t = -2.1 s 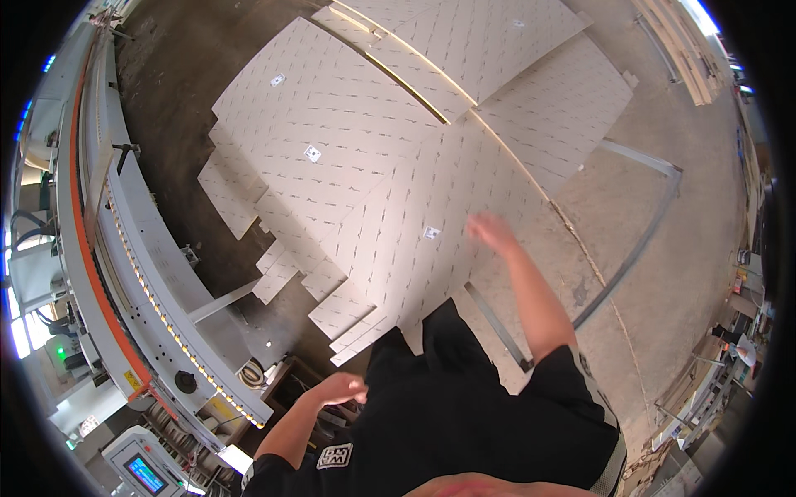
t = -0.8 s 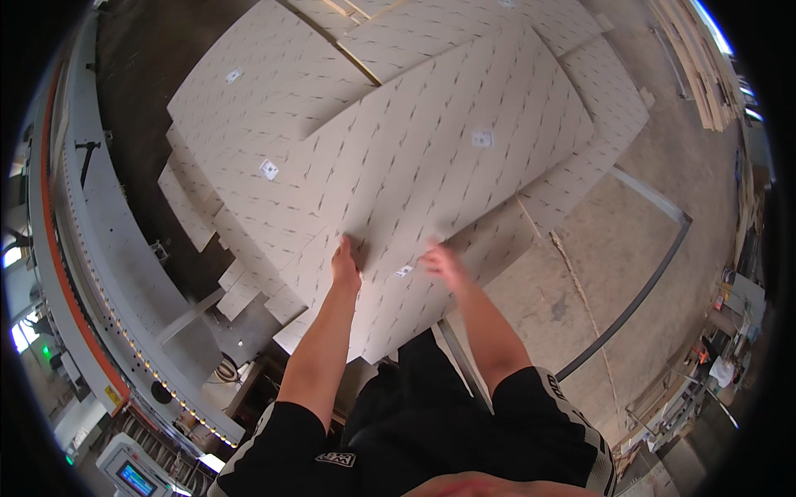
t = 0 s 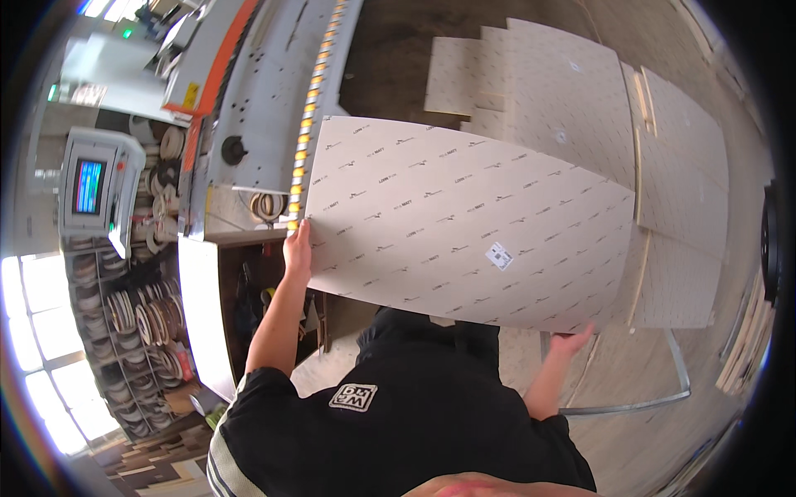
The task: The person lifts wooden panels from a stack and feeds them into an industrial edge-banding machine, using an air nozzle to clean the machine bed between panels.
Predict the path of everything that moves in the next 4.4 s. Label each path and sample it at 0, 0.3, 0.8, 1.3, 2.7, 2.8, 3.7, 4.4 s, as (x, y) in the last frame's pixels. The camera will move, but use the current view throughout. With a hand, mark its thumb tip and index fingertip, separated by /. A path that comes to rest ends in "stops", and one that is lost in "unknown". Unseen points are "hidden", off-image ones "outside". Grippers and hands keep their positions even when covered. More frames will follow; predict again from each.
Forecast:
beige film-covered wooden panel: (473, 224) (354, 216) (258, 205) (256, 192) (331, 70) stops
beige film-covered wooden panel: (684, 130) (684, 130) (684, 130) (684, 130) (684, 130) (684, 130) (667, 229) (620, 266)
left hand: (303, 220)/(314, 230) (254, 226)/(262, 239) (220, 221)/(213, 217) (239, 215)/(229, 207) (539, 266)/(537, 265) (572, 255)/(571, 257) (615, 256)/(608, 250) (468, 254)/(468, 251)
right hand: (594, 321)/(583, 308) (570, 288)/(559, 282) (442, 263)/(438, 266) (395, 240)/(406, 242) (580, 310)/(594, 311) (580, 315)/(594, 316) (575, 310)/(592, 314) (625, 328)/(611, 320)

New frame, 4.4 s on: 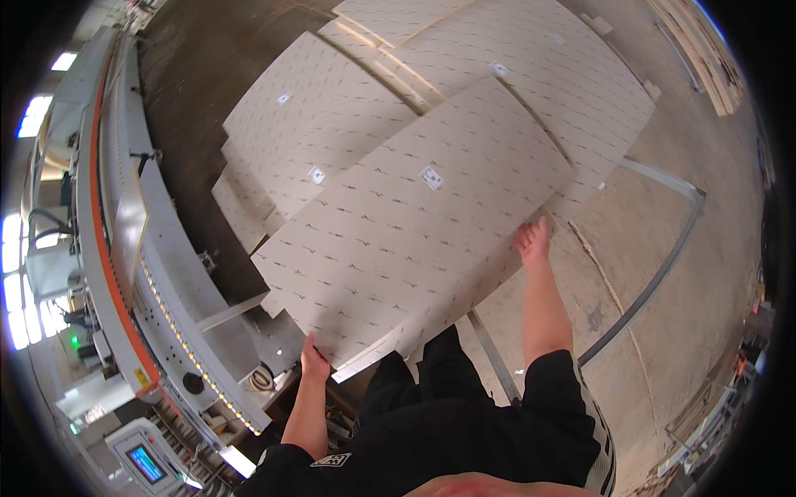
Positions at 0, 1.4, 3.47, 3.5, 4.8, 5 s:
beige film-covered wooden panel: (417, 217) (196, 433) (137, 161) stops
beige film-covered wooden panel: (396, 15) (396, 15) (396, 15) (396, 15) (396, 15) (372, 15)
left hand: (312, 333)/(321, 325) (223, 424)/(218, 424) (248, 385)/(240, 376) (261, 389)/(252, 378) (395, 75)/(398, 79) (357, 49)/(354, 51)
right hand: (543, 218)/(529, 221) (301, 379)/(313, 380) (276, 349)/(289, 341) (283, 352)/(292, 349) (464, 183)/(467, 202) (446, 178)/(450, 199)

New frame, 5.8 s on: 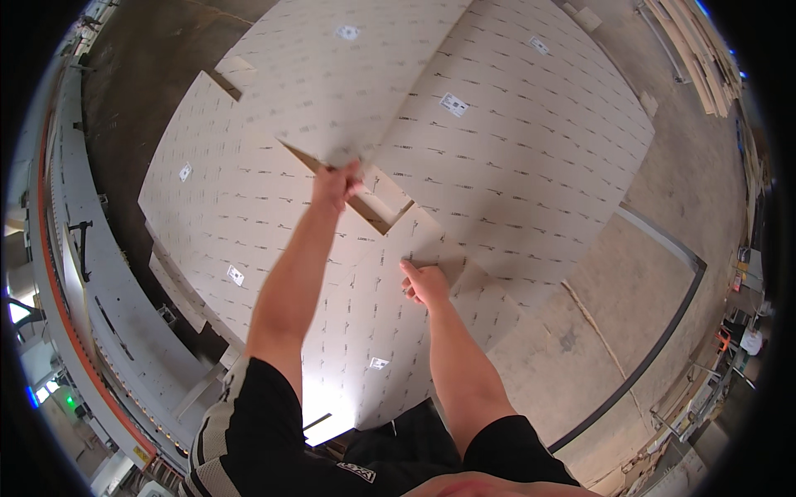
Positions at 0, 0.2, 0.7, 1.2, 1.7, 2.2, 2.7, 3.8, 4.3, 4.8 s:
beige film-covered wooden panel: (358, 68) (347, 103) (334, 236) (242, 495) outside outside outside outside outside outside
left hand: (356, 161)/(347, 161) (321, 196)/(325, 197) (291, 308)/(303, 299) (267, 414)/(278, 402) (247, 486)/(254, 480) (228, 490)/(236, 488) (225, 483)/(217, 482) (186, 460)/(182, 459) (216, 460)/(215, 456) (292, 441)/(296, 435)
right hand: (403, 263)/(407, 287) (400, 263)/(405, 286) (412, 248)/(406, 274) (422, 266)/(415, 273) (406, 409)/(393, 390) (323, 446)/(322, 431) (276, 472)/(285, 465) (205, 441)/(216, 434) (284, 439)/(299, 436) (371, 418)/(379, 418)

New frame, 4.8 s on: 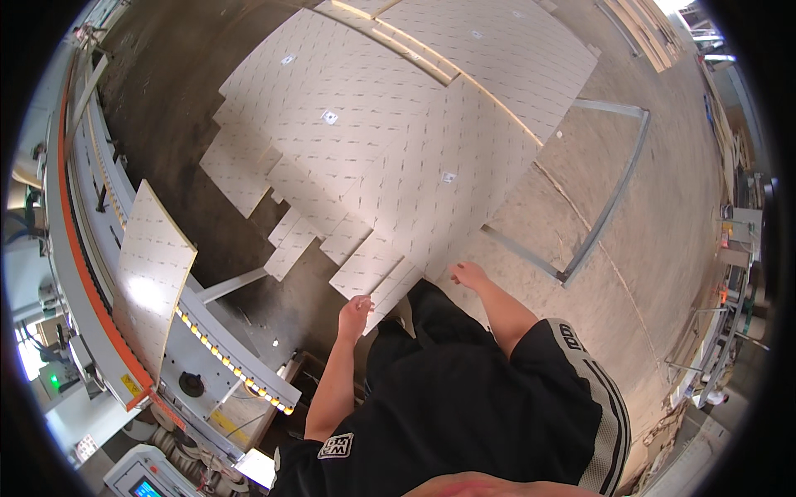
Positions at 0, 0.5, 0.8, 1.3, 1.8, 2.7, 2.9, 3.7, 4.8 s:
beige film-covered wooden panel: (491, 52) (491, 52) (491, 52) (491, 52) (510, 56) (508, 74) (509, 73) (537, 86) (258, 361)
left hand: (368, 302)/(370, 300) (386, 305)/(388, 305) (372, 309)/(374, 311) (419, 303)/(418, 307) (433, 270)/(431, 273) (449, 254)/(447, 258) (450, 238)/(448, 242) (466, 89)/(472, 90) (320, 386)/(319, 372)
right hand: (450, 267)/(454, 275) (455, 269)/(456, 276) (478, 248)/(478, 255) (527, 158)/(544, 162) (529, 155)/(536, 155) (544, 177)/(539, 188) (540, 175)/(538, 186) (576, 172)/(569, 168) (374, 257)/(381, 258)

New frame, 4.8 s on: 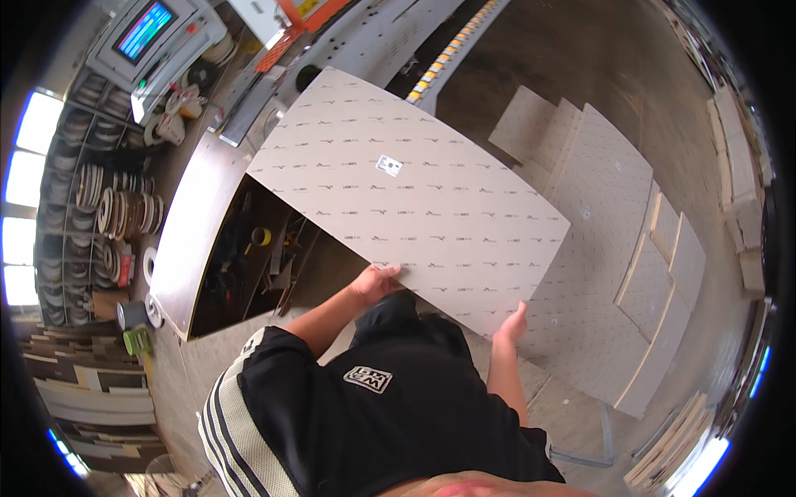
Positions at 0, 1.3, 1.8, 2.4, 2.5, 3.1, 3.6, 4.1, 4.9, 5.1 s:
beige film-covered wooden panel: (417, 199) (391, 181) (386, 181) (384, 177) (384, 176) (385, 178) (395, 181) (398, 184) (390, 177) (386, 181)
air nozzle gun with hose: (193, 99) (190, 90) (177, 108) (152, 158) (148, 174) (212, 141) (393, 264) (275, 277) (225, 262) (234, 232)
left hand: (399, 268)/(407, 261) (214, 95)/(210, 98) (200, 127)/(194, 124) (165, 184)/(153, 178) (158, 200)/(147, 193) (228, 158)/(217, 163) (387, 275)/(381, 266) (271, 280)/(262, 280) (245, 263)/(244, 270) (252, 224)/(255, 238)
right hand: (524, 300)/(513, 300) (525, 300)/(516, 297) (514, 294)/(506, 299) (514, 289)/(510, 294) (514, 291)/(510, 295) (509, 294)/(509, 299) (510, 286)/(495, 287) (501, 274)/(487, 278) (508, 268)/(496, 273) (513, 270)/(501, 276)

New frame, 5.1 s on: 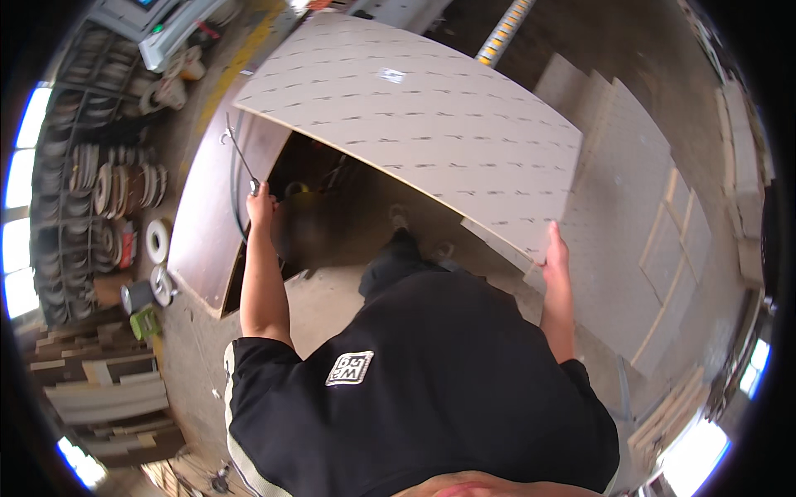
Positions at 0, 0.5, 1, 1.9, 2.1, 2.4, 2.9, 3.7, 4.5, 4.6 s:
beige film-covered wooden panel: (423, 124) (421, 120) (429, 109) (429, 107) (429, 104) (445, 87) outside stops
air nozzle gun with hose: (252, 180) (349, 248) (347, 213) (343, 143) (336, 141) (358, 175) (413, 256) (355, 210) (168, 82) (170, 77)
left hand: (265, 180)/(268, 196) (348, 261)/(345, 247) (342, 155)/(343, 150) (360, 152)/(360, 142) (352, 150)/(353, 140) (362, 191)/(343, 183) (410, 264)/(398, 248) (351, 224)/(341, 204) (182, 80)/(176, 82) (184, 74)/(179, 77)
right hand: (553, 222)/(539, 229) (541, 222)/(529, 227) (536, 213)/(520, 214) (532, 207)/(516, 208) (529, 199)/(514, 199) (548, 205)/(534, 195) (513, 312)/(507, 308) (527, 261)/(518, 257) (461, 285)/(461, 286) (462, 304)/(466, 301)

